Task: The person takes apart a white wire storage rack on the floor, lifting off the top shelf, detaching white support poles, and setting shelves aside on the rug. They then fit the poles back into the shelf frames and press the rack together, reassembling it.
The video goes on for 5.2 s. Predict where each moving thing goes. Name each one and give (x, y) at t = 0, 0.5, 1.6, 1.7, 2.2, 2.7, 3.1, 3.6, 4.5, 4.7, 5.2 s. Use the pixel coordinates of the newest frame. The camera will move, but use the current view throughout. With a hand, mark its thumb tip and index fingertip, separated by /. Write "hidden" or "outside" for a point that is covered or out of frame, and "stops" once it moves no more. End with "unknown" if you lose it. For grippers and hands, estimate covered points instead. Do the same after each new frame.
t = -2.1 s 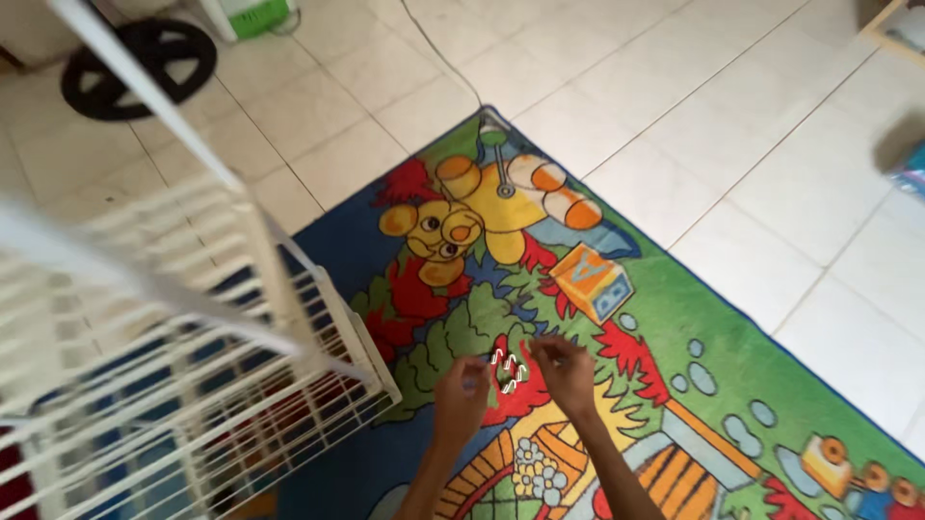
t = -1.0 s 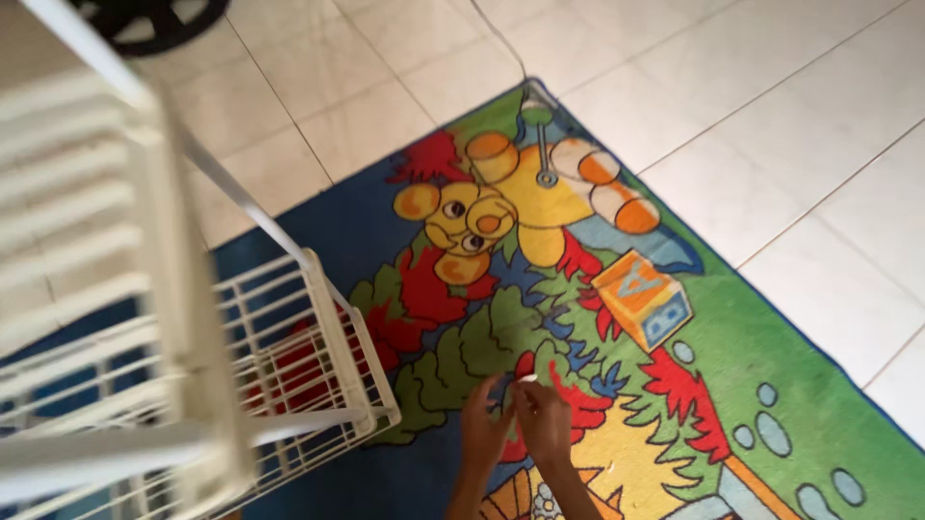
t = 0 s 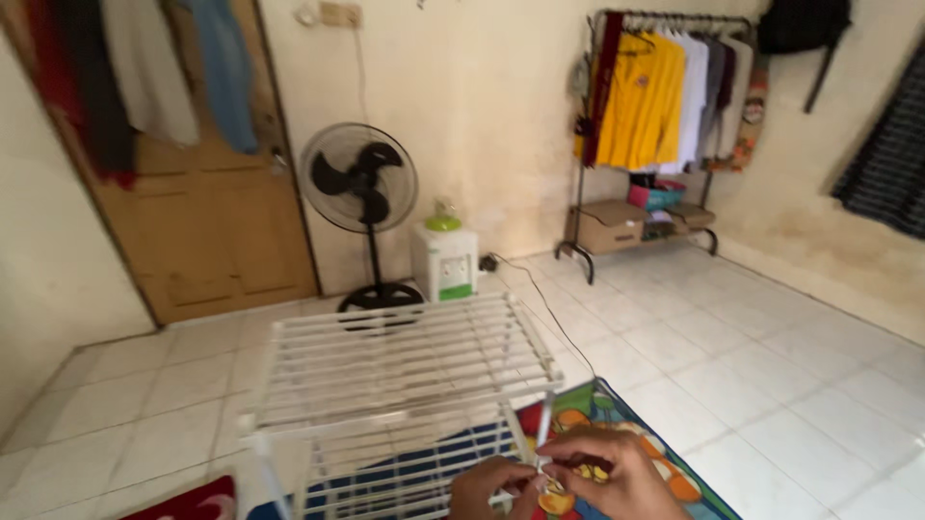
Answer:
small white plastic hook: (542, 465) (342, 431) (315, 435) stops
small white plastic hook: outside outside outside outside outside outside outside outside outside outside (514, 468)
left hand: (537, 481)/(534, 474) (345, 456)/(332, 427) (338, 452)/(327, 424) (338, 455)/(324, 426) outside outside outside outside outside outside (509, 479)/(513, 476)
right hand: (556, 474)/(539, 448) (360, 422)/(358, 409) (354, 433)/(343, 422) (352, 435)/(339, 422) (517, 420)/(511, 408) outside outside outside outside outside (526, 478)/(520, 455)

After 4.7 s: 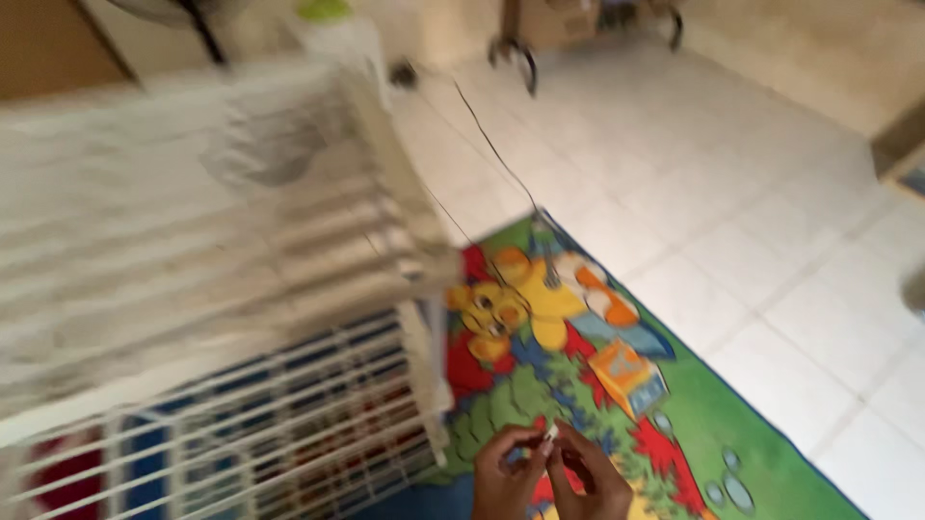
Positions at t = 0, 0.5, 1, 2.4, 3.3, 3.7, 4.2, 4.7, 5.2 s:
small white plastic hook: (551, 432) (367, 411) (0, 394) hidden hidden hidden hidden hidden outside
small white plastic hook: (558, 454) (558, 454) (558, 454) (558, 454) (558, 454) (551, 456) (552, 454) (478, 464) (88, 426)
left hand: (547, 444)/(546, 435) (386, 400)/(394, 394) (172, 367)/(190, 342) (486, 474)/(486, 468) (547, 476)/(542, 464) (553, 484)/(547, 470) (558, 482)/(550, 462) (488, 449)/(487, 428) (333, 349)/(341, 319)
right hand: (549, 452)/(562, 422) (407, 410)/(394, 373) (41, 380)/outside (582, 381)/(585, 376) (566, 489)/(561, 468) (558, 478)/(556, 466) (563, 475)/(559, 472) (505, 462)/(494, 429) (280, 365)/(234, 316)

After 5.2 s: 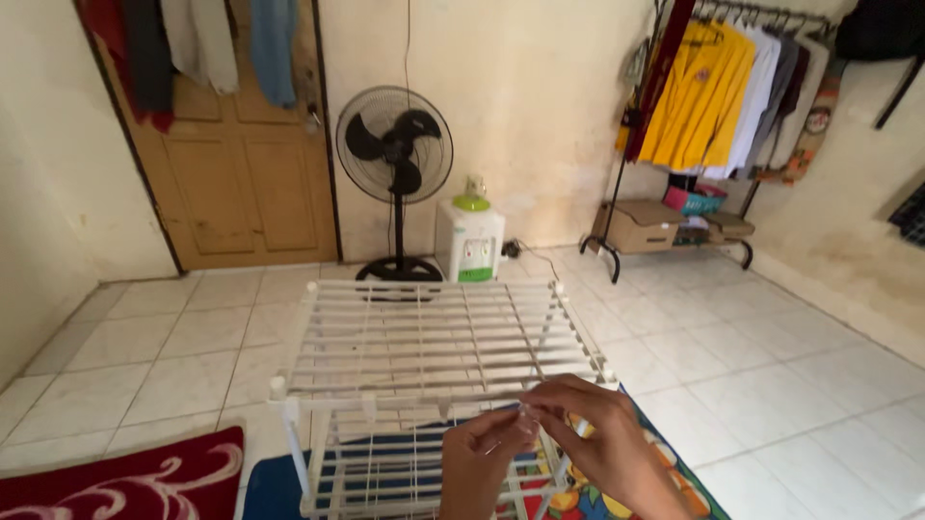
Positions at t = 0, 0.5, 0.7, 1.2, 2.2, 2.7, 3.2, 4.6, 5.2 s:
small white plastic hook: (526, 412) (507, 398) (510, 399) (506, 415) hidden hidden hidden (513, 398) (513, 398)
small white plastic hook: outside outside outside outside outside outside outside (590, 456) (563, 396)
left hand: (525, 431)/(525, 417) (511, 414)/(505, 407) (514, 415)/(508, 408) (510, 434)/(504, 422) outside outside outside (590, 469)/(583, 455) (564, 417)/(558, 407)
right hand: (539, 420)/(527, 395) (517, 394)/(500, 378) (519, 393)/(504, 378) (515, 412)/(500, 394) outside outside outside (607, 467)/(600, 446) (580, 392)/(566, 374)

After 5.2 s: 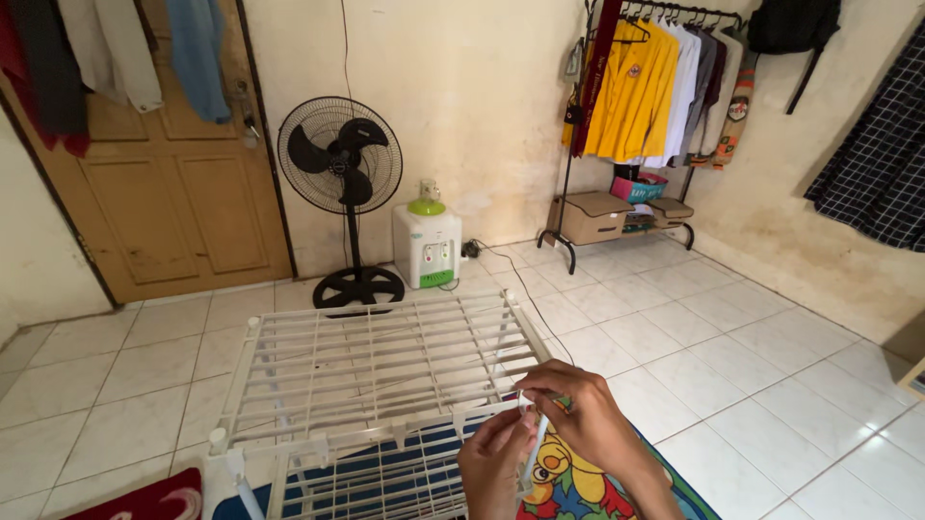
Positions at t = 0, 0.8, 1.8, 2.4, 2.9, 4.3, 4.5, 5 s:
white wire storage rack: (387, 419) (387, 419) (404, 424) (403, 431) (411, 425) (403, 442) (413, 447) (417, 436)
small white plastic hook: (522, 403) hidden (512, 372) hidden hidden hidden hidden hidden
left hand: (525, 423)/(520, 413) (265, 456)/(246, 443) (259, 393)/(239, 360) (286, 395)/(255, 363) (287, 413)/(259, 385) (323, 438)/(284, 424) (332, 430)/(285, 441) (326, 445)/(301, 472)
right hand: (536, 401)/(521, 384) (536, 389)/(541, 358) (541, 344)/(547, 339) (545, 329)/(550, 328) (533, 365)/(544, 360) (502, 434)/(531, 407) outside outside/(473, 467)

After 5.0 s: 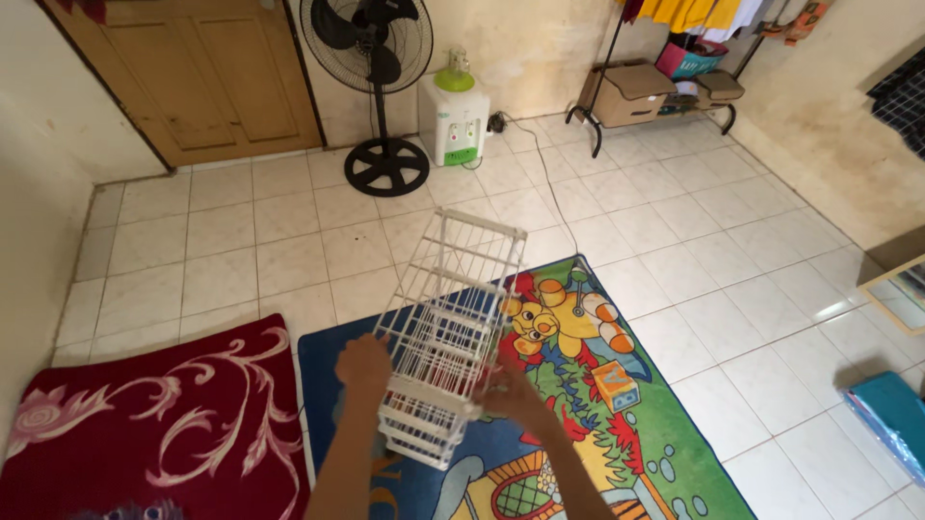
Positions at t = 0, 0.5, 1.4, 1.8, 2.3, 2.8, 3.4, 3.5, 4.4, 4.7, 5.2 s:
white wire storage rack: (448, 332) (458, 338) (452, 344) (460, 329) (480, 318) (491, 313) (491, 314) (489, 314) (499, 333) (496, 336) (468, 314)
left hand: (387, 335)/(371, 348) (408, 348)/(398, 365) (407, 355)/(396, 374) (462, 381)/(463, 385) (396, 302)/(398, 313) (400, 304)/(391, 286) (401, 305)/(390, 286) (401, 302)/(390, 283) (418, 313)/(412, 309) (416, 320)/(409, 319) (459, 379)/(454, 380)
right hand: (480, 398)/(487, 358) (506, 356)/(506, 349) (505, 396)/(499, 404) (547, 337)/(546, 340) (543, 359)/(536, 359) (590, 304)/(584, 310) (591, 300)/(585, 298) (592, 303)/(585, 301) (638, 321)/(645, 333) (538, 353)/(574, 352) (516, 338)/(532, 322)

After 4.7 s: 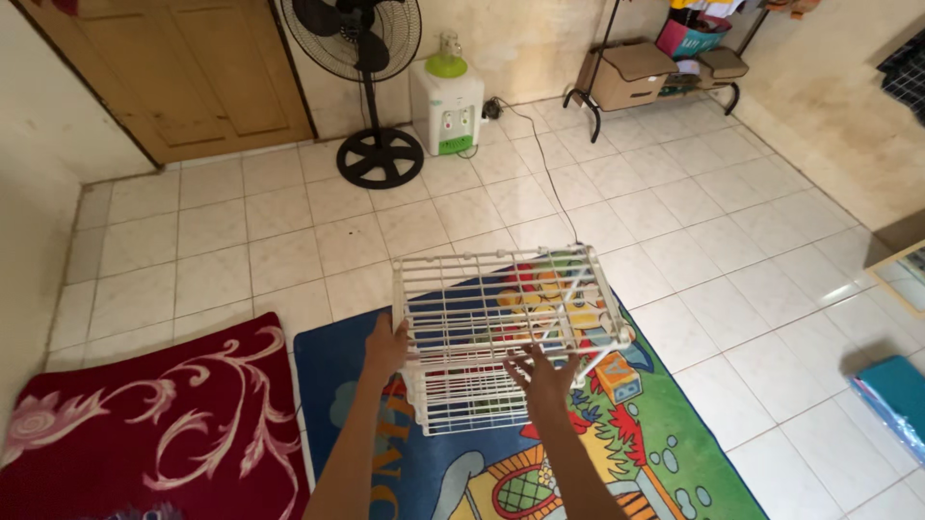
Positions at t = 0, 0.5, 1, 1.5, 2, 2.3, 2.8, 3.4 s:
white wire storage rack: (491, 332) (462, 311) (485, 320) (489, 304) (492, 290) (478, 290) (468, 293) (468, 293)
left hand: (408, 319)/(400, 318) (453, 379)/(448, 380) (405, 371)/(386, 363) (388, 252)/(375, 237) (393, 248)/(373, 236) (398, 269)/(378, 250) (446, 282)/(433, 240) (504, 338)/(487, 280)
right hand: (535, 351)/(572, 348) (512, 335)/(528, 317) (543, 345)/(546, 319) (582, 279)/(602, 265) (585, 291)/(583, 291) (567, 251)/(574, 230) (515, 262)/(524, 223) (562, 313)/(576, 259)

